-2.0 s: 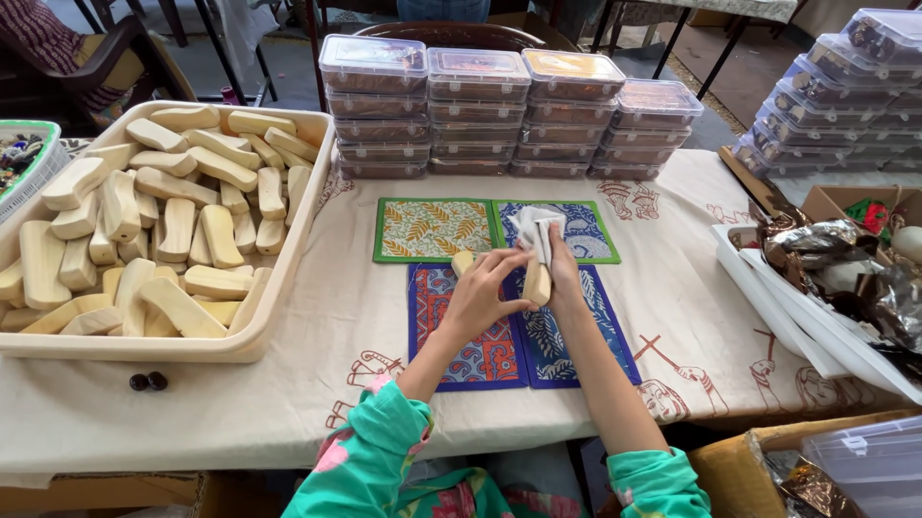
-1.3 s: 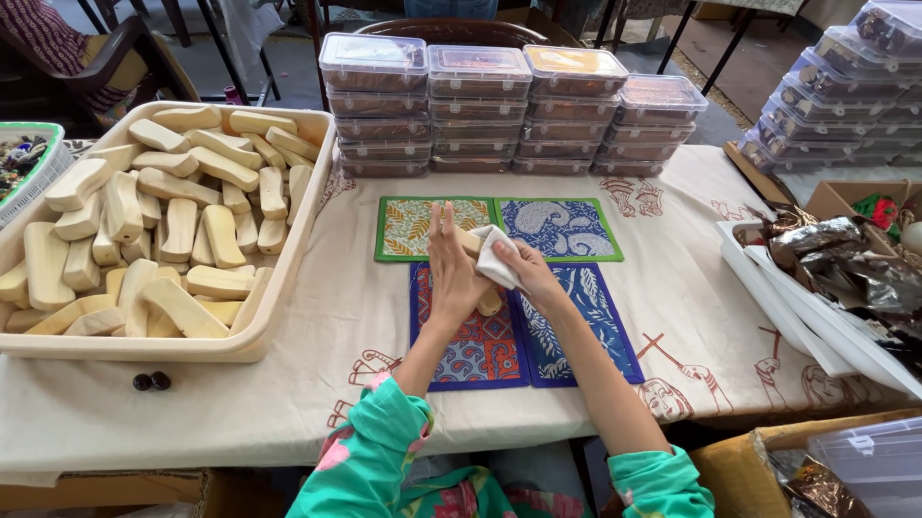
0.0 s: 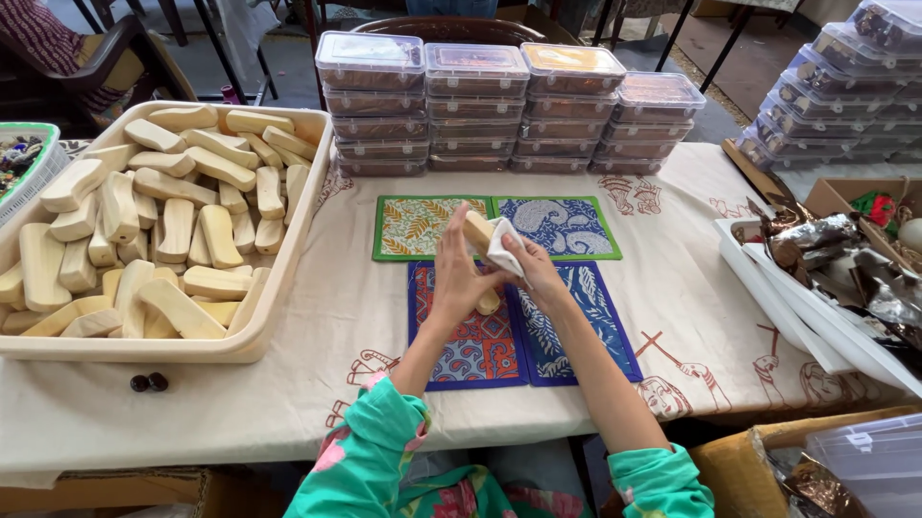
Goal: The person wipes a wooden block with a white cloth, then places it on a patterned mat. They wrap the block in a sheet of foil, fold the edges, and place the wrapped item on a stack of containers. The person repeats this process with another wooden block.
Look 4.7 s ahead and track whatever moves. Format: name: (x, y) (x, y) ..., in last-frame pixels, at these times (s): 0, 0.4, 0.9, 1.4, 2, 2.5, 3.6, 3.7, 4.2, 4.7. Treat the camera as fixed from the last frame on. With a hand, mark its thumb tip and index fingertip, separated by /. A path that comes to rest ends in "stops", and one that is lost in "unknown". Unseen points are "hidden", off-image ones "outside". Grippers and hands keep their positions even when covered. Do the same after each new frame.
pale wooden block: (484, 236) (549, 272) (526, 260) (509, 214) (514, 252) (499, 251) (521, 235) (530, 234) (507, 245) (525, 238)
pale wooden block: (486, 299) (486, 299) (486, 299) (486, 299) (486, 299) (486, 299) (484, 271) (482, 251) (511, 250) (510, 243)
white cloth: (506, 248) (559, 223) (510, 224) (513, 237) (540, 222) (459, 236) (325, 249) stops
left hand: (511, 279)/(460, 205) (525, 279)/(530, 257) (534, 302)/(522, 239) (499, 265)/(467, 210) (487, 247)/(468, 213) (458, 228)/(446, 215) (485, 268)/(453, 231) (477, 252)/(447, 222) (500, 254)/(485, 218) (511, 269)/(485, 219)
right hand: (509, 236)/(494, 237) (574, 219)/(562, 222) (544, 223)/(514, 228) (517, 232)/(516, 219) (538, 231)/(545, 217) (484, 254)/(487, 226) (519, 247)/(532, 221) (524, 239)/(539, 214) (504, 246)/(512, 223) (512, 239)/(528, 214)

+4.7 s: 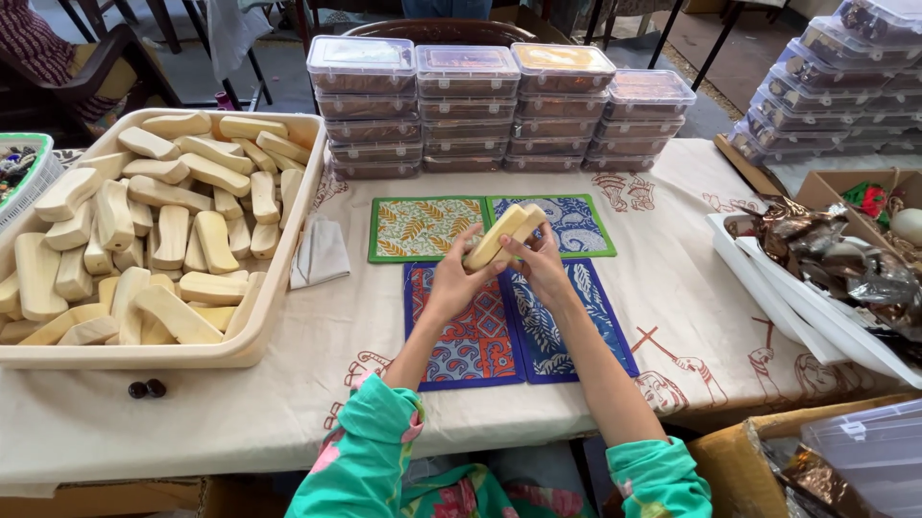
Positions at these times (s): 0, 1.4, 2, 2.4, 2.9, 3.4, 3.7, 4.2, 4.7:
pale wooden block: (519, 236) (486, 270) stops
pale wooden block: (496, 237) (490, 254) stops
left hand: (505, 267)/(478, 218) (468, 273)/(469, 241) (469, 274)/(467, 243) (469, 275)/(466, 244) (467, 276)/(463, 245) (433, 224)/(415, 207) (420, 223)/(411, 207) (305, 352)/(278, 291) (320, 427)/(317, 415)
right hand: (505, 237)/(521, 212) (502, 273)/(496, 239) (506, 275)/(499, 238) (505, 277)/(500, 235) (507, 276)/(502, 240) (508, 247)/(508, 213) (486, 269)/(493, 220) (486, 275)/(490, 228) (488, 281)/(494, 226)

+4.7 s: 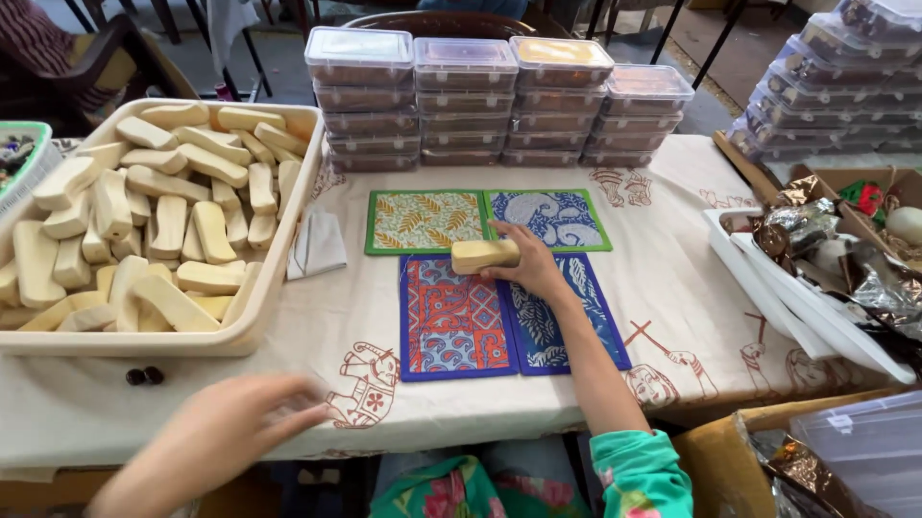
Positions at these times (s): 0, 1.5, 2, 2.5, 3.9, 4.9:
brown and silver foil sheet: hidden hidden hidden hidden (493, 219) (476, 237)
left hand: (312, 419)/(310, 407) (473, 273)/(476, 246) (471, 274)/(477, 246) (480, 279)/(472, 230) (457, 205)/(429, 173) (488, 241)/(471, 224)
right hand: (483, 279)/(490, 224) (848, 277)/(900, 261) unknown

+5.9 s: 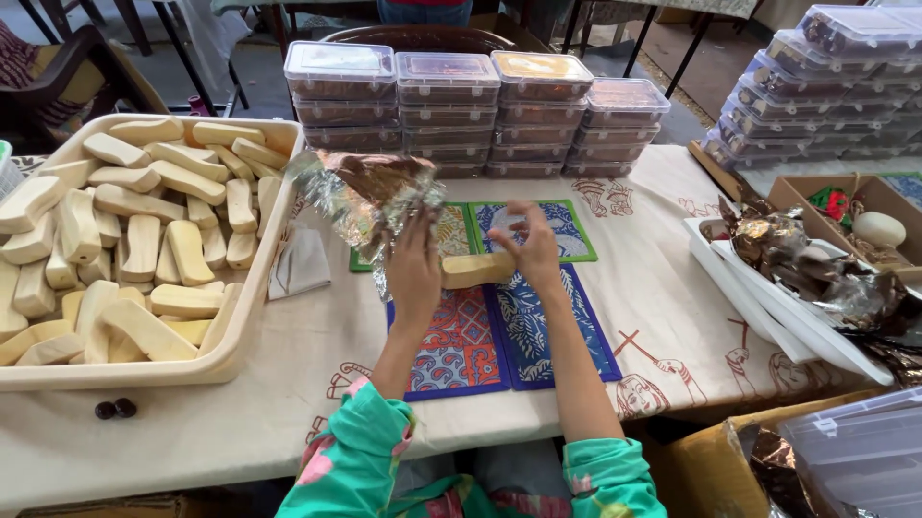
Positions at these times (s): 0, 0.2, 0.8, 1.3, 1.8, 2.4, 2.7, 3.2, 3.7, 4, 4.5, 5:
pale wooden block: (477, 278) (464, 281) (461, 281) (462, 285) (460, 286) (478, 257) (503, 201) (458, 283) (477, 288) (476, 281) (460, 253) (471, 274)
pale wooden block: (477, 265) (468, 266) (465, 263) (467, 268) (465, 271) (484, 244) (520, 195) (471, 266) (481, 272) (474, 265) (452, 238) (467, 261)
brown and silver foil sheet: (369, 201) (348, 189) (360, 205) (353, 213) (355, 206) (351, 207) (437, 248) (437, 241) (413, 263) (408, 288) (422, 294) (446, 260)
left hand: (436, 238)/(433, 211) (420, 234)/(414, 223) (429, 250)/(421, 230) (423, 246)/(412, 221) (422, 246)/(414, 219) (427, 246)/(421, 210) (477, 291)/(474, 261) (483, 297)/(463, 258) (456, 291)/(463, 261) (467, 293)/(459, 260) (458, 270)/(434, 243) (463, 288)/(448, 258)
right hand: (490, 234)/(510, 202) (467, 278)/(469, 245) (474, 290)/(464, 251) (477, 290)/(465, 255) (476, 296)/(462, 258) (487, 270)/(491, 237) (506, 220)/(515, 196) (477, 288)/(469, 259) (480, 288)/(476, 266) (498, 253)/(484, 251) (480, 283)/(476, 269) (500, 282)/(502, 249)

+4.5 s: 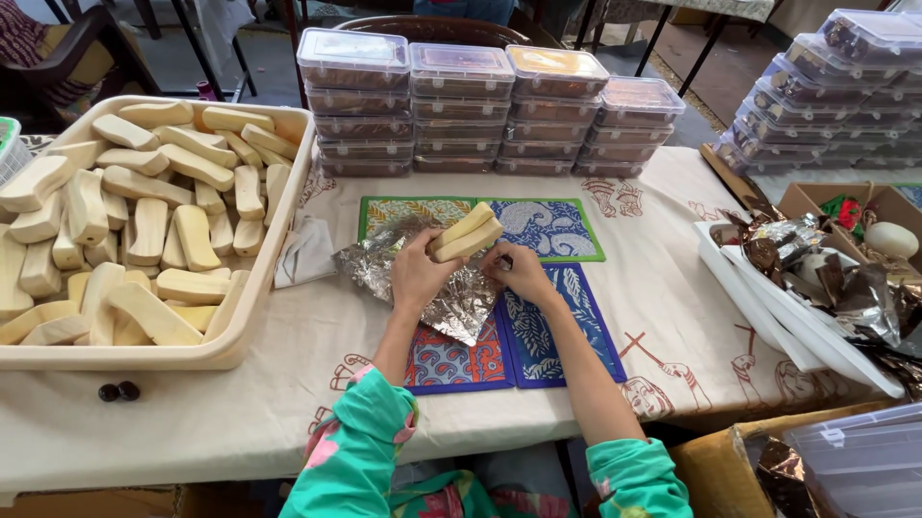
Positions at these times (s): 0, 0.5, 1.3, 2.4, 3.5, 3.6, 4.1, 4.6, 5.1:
pale wooden block: (471, 242) (480, 264) (497, 271) (503, 266) (503, 268) (500, 267) hidden hidden hidden
pale wooden block: (462, 227) (476, 251) (490, 259) (499, 256) (499, 257) (497, 257) hidden hidden hidden
brown and silver foil sheet: (429, 282) (455, 249) (453, 246) (458, 243) (457, 239) (461, 241) (467, 251) stops
left hand: (467, 259)/(444, 232) (472, 277)/(458, 247) (491, 289)/(472, 259) (498, 307)/(489, 297) (487, 292)/(485, 261) (483, 284)/(483, 261) (473, 270)/(474, 259) (470, 260)/(462, 259) (462, 251)/(456, 247)
right hand: (489, 274)/(485, 260) (508, 274)/(512, 241) (501, 283)/(505, 239) (503, 283)/(508, 240) (506, 284)/(505, 242) (506, 283)/(506, 244) (504, 264)/(506, 259) (506, 256)/(506, 256) (509, 253)/(510, 262)

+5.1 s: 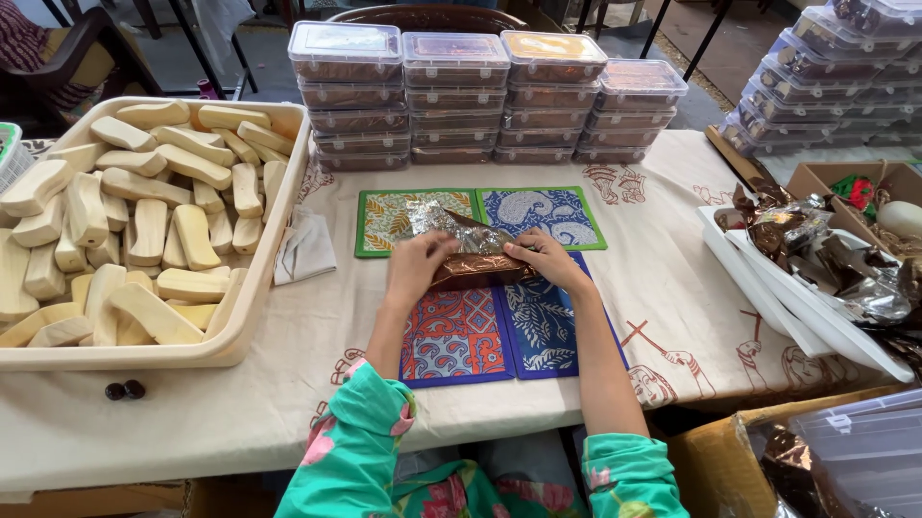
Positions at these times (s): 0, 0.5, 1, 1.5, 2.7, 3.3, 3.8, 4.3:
left hand: (460, 245)/(455, 241) (496, 288)/(489, 260) (487, 285)/(488, 251) (487, 272)/(478, 245) (489, 277)/(479, 244) (479, 286)/(461, 244) (440, 237)/(393, 202) (454, 251)/(448, 213)
right hand: (508, 246)/(510, 255) (506, 243)/(513, 258) (509, 232)/(508, 230) (498, 272)/(491, 234) (497, 221)/(496, 213) (496, 248)/(501, 241) stops

